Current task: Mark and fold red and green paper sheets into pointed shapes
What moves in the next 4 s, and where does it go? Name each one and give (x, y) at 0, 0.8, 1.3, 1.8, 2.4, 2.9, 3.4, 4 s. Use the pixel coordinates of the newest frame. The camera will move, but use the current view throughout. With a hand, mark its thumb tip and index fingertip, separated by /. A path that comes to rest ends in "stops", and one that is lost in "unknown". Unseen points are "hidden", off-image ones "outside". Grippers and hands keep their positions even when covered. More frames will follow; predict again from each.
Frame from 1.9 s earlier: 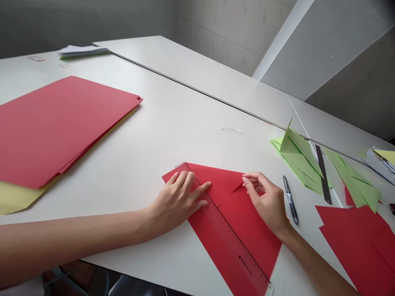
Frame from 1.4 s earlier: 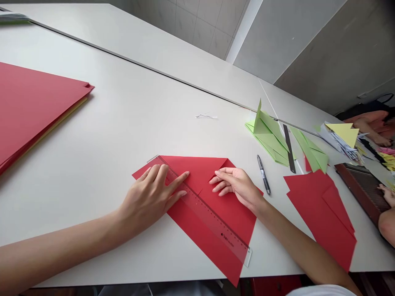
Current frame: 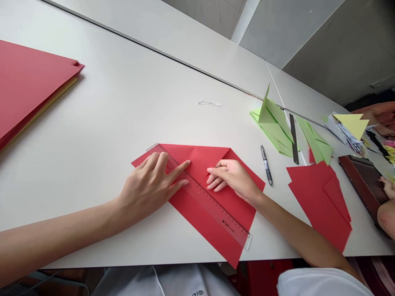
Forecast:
left hand: (184, 179)/(190, 162) (185, 178)/(188, 161) (185, 178)/(188, 161) (179, 174)/(183, 162) (175, 173)/(186, 161) stops
right hand: (207, 168)/(211, 176) (206, 168)/(212, 175) (206, 168)/(211, 174) (186, 204)/(183, 170) (205, 175)/(210, 148) (220, 162)/(228, 143) (223, 162)/(224, 143) (220, 162)/(221, 145)

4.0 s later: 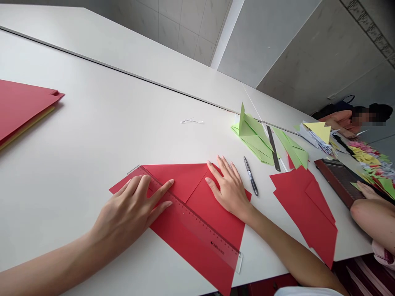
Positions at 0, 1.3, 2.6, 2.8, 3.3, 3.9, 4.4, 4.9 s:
red paper sheet: (193, 210) (196, 212) (195, 214) (196, 216) (194, 210) (182, 210) (182, 206) (181, 199)
left hand: (159, 197)/(171, 183) (169, 207)/(168, 186) (160, 211)/(152, 186) (160, 209)/(151, 187) (145, 199)/(154, 182) (143, 192)/(160, 167) (145, 189)/(158, 163) (146, 191)/(152, 167)
right hand: (206, 180)/(207, 162) (166, 186)/(156, 170) (155, 183)/(145, 173) (152, 183)/(141, 172) (196, 187)/(191, 173) (210, 186)/(204, 170) (205, 163)/(204, 162) (194, 158)/(195, 154)

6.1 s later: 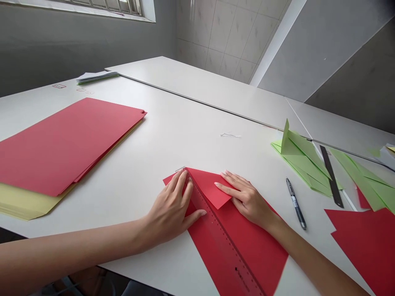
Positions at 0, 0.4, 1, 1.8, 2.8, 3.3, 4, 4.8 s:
left hand: (206, 211)/(193, 185) (206, 212)/(192, 184) (206, 212)/(192, 185) (207, 212)/(193, 186) (208, 209)/(197, 183) (208, 208)/(206, 178) (208, 208)/(205, 177) (207, 207)/(211, 184)
right hand: (235, 191)/(216, 184) (235, 192)/(216, 185) (235, 191)/(216, 185) (224, 200)/(206, 194) (228, 201)/(212, 197) (226, 206)/(218, 204) stops

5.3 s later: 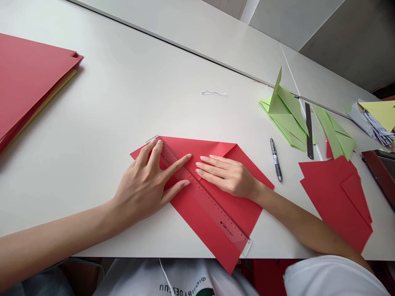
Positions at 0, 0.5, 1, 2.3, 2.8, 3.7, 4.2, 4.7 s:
left hand: (186, 180)/(190, 155) (185, 179)/(189, 155) (182, 178)/(187, 155) (183, 176)/(189, 154) (183, 180)/(190, 157) (181, 183)/(185, 157) (180, 182)/(185, 157) (180, 184)/(180, 161)
right hand: (207, 175)/(199, 173) (210, 174)/(199, 173) (185, 192)/(191, 156) unknown

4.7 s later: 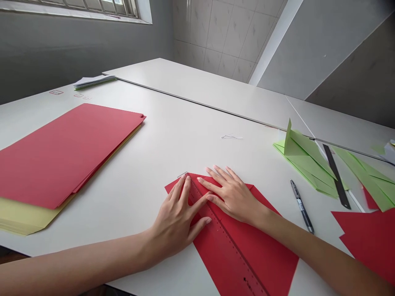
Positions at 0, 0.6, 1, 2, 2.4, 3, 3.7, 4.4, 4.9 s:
red paper sheet: (236, 225) (235, 225) (233, 225) (228, 224) (226, 224) (223, 223) (230, 226) (236, 221) (239, 225)
clear plastic ruler: (220, 237) (220, 237) (220, 237) (220, 237) (220, 237) (220, 237) (219, 230) (306, 242) (245, 232)
left hand: (206, 217)/(208, 195) (208, 216)/(204, 197) (207, 216)/(202, 199) (206, 211)/(203, 194) (205, 210)/(207, 191) (206, 209)/(214, 188) (202, 200)/(201, 178) (197, 237)/(193, 243) (217, 256)/(235, 226)
right hand: (207, 196)/(199, 179) (192, 191)/(189, 171) (192, 195)/(193, 172) (193, 188)/(190, 170) (201, 193)/(206, 171) (258, 193)/(252, 179) outside/(231, 261) outside outside/(264, 265)

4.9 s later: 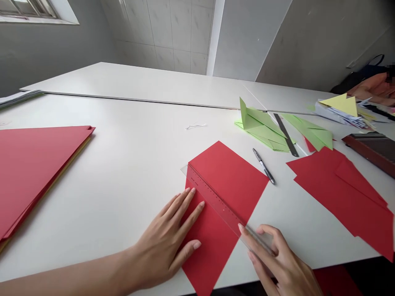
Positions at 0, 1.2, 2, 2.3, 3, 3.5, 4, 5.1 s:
clear plastic ruler: (223, 210) hidden (220, 205) (220, 205) (229, 206) (219, 209) (219, 208) (216, 206)
left hand: (196, 240)/(206, 206) (193, 212)/(203, 189) (194, 213)/(206, 189) (193, 212)/(206, 189) (196, 214)/(203, 185) (196, 211)/(206, 186) (193, 210)/(202, 183) (194, 210)/(204, 183)

